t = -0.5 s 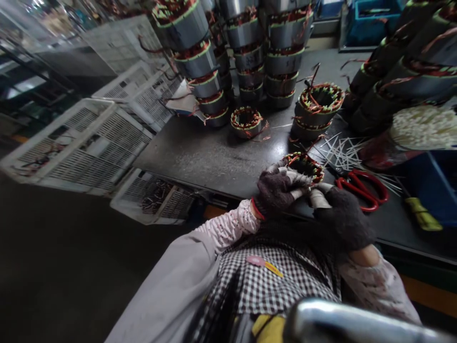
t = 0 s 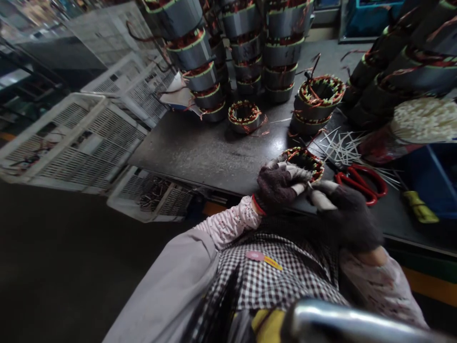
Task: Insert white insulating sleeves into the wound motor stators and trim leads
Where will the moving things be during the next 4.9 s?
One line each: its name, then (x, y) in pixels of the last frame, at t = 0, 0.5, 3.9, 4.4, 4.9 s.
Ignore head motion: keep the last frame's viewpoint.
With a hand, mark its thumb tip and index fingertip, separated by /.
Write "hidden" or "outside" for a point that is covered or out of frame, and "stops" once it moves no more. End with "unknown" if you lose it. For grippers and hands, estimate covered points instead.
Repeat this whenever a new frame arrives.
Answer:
white plastic tie: (308, 185) (311, 192) (320, 134) stops
left hand: (307, 184)/(309, 180) (310, 188)/(306, 183) (296, 179)/(303, 158) (294, 175)/(298, 163) (298, 181)/(302, 177)
right hand: (312, 197)/(307, 196) (309, 197)/(303, 197) (302, 217)/(296, 204) unknown

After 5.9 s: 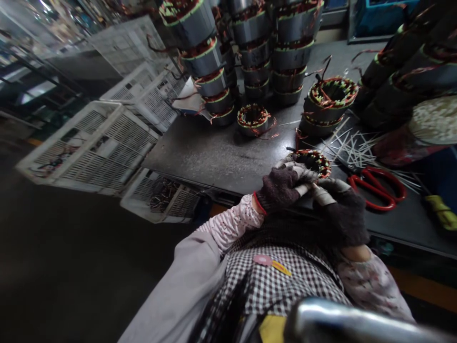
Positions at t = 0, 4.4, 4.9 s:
copper-wound motor stator: (311, 167) (321, 169) (341, 109)
red-handled scissors: (369, 185) (370, 189) (385, 186)
left hand: (309, 184)/(313, 179) (322, 198)/(321, 170) (345, 112)/(338, 118)
right hand: (314, 188)/(313, 187) (359, 191)/(368, 187) (363, 180)/(363, 177)

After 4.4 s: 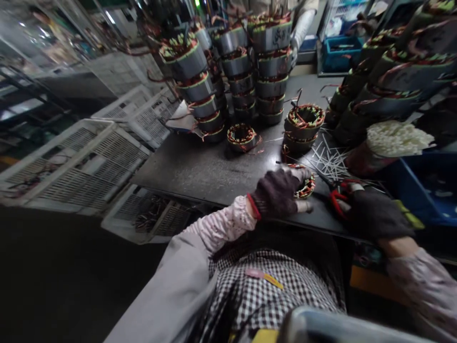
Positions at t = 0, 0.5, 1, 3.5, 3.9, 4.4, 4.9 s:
copper-wound motor stator: (300, 181) (307, 132) (318, 95) (314, 101) stops
copper-wound motor stator: (242, 137) (242, 137) (242, 137) (296, 181) stops
red-handled scissors: (341, 197) (351, 195) stops
white plastic tie: hidden hidden hidden (337, 188) (301, 212) (298, 200) (298, 196)
left hand: (304, 208)/(301, 182) (311, 135)/(308, 139) (311, 104)/(303, 88) (304, 198)/(298, 192) (288, 195)/(292, 182) (295, 191)/(295, 183) (294, 196)/(296, 193)
right hand: (337, 200)/(345, 196) (337, 190)/(339, 188) (342, 192)/(342, 188) (345, 224)/(333, 210) (311, 241)/(306, 232) (302, 213)/(299, 205) (301, 202)/(299, 197)

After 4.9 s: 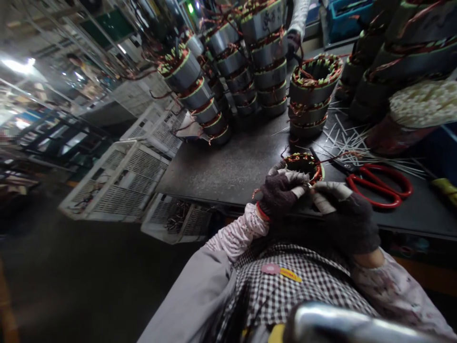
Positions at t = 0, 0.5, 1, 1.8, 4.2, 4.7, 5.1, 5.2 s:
white plastic tie: (310, 186) (309, 186) (313, 173) (312, 169) hidden hidden hidden hidden
white plastic tie: hidden hidden hidden hidden (320, 201) (313, 193) (319, 200) (320, 202)
left hand: (306, 186)/(308, 183) (309, 188)/(309, 184) (311, 192)/(310, 177) (286, 191)/(290, 182) (303, 178)/(300, 165) stops
right hand: (313, 192)/(311, 187) (312, 187)/(308, 181) (316, 189)/(313, 187) (304, 180)/(316, 163) (334, 227)/(329, 216) (329, 214)/(325, 204) unknown

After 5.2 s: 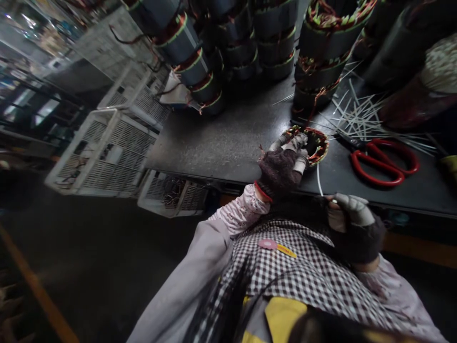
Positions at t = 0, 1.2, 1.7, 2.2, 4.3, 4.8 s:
copper-wound motor stator: (309, 147) (307, 147) (300, 144) (304, 140) (306, 145) (305, 146)
white plastic tie: (319, 180) (316, 164) (308, 161) (316, 155) (327, 101) (324, 103)
left hand: (304, 154)/(304, 144) (308, 161)/(312, 157) (306, 161)/(309, 162) (309, 163)/(309, 160) (301, 155)/(306, 138) (300, 153)/(306, 136)
right hand: (329, 207)/(326, 201) (313, 167)/(317, 163) (307, 168)/(303, 169) (323, 168)/(311, 168) (335, 213)/(334, 207) unknown

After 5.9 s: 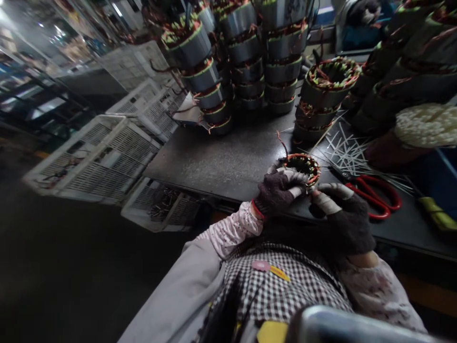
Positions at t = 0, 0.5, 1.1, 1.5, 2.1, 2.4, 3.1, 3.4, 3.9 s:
red-handled scissors: (369, 193) (369, 193) (369, 193) (369, 193) (369, 193) (369, 193) (355, 188) (354, 187) (357, 205)
white plastic tie: (311, 190) (307, 185) (304, 184) (311, 189) hidden hidden hidden (314, 198) (313, 199)
left hand: (308, 186)/(307, 183) (305, 187)/(306, 183) (298, 183)/(306, 182) (306, 188)/(305, 180) (306, 195)/(304, 193) (311, 196)/(313, 187) (309, 189)/(306, 188) (299, 185)/(298, 174) (300, 191)/(301, 169)

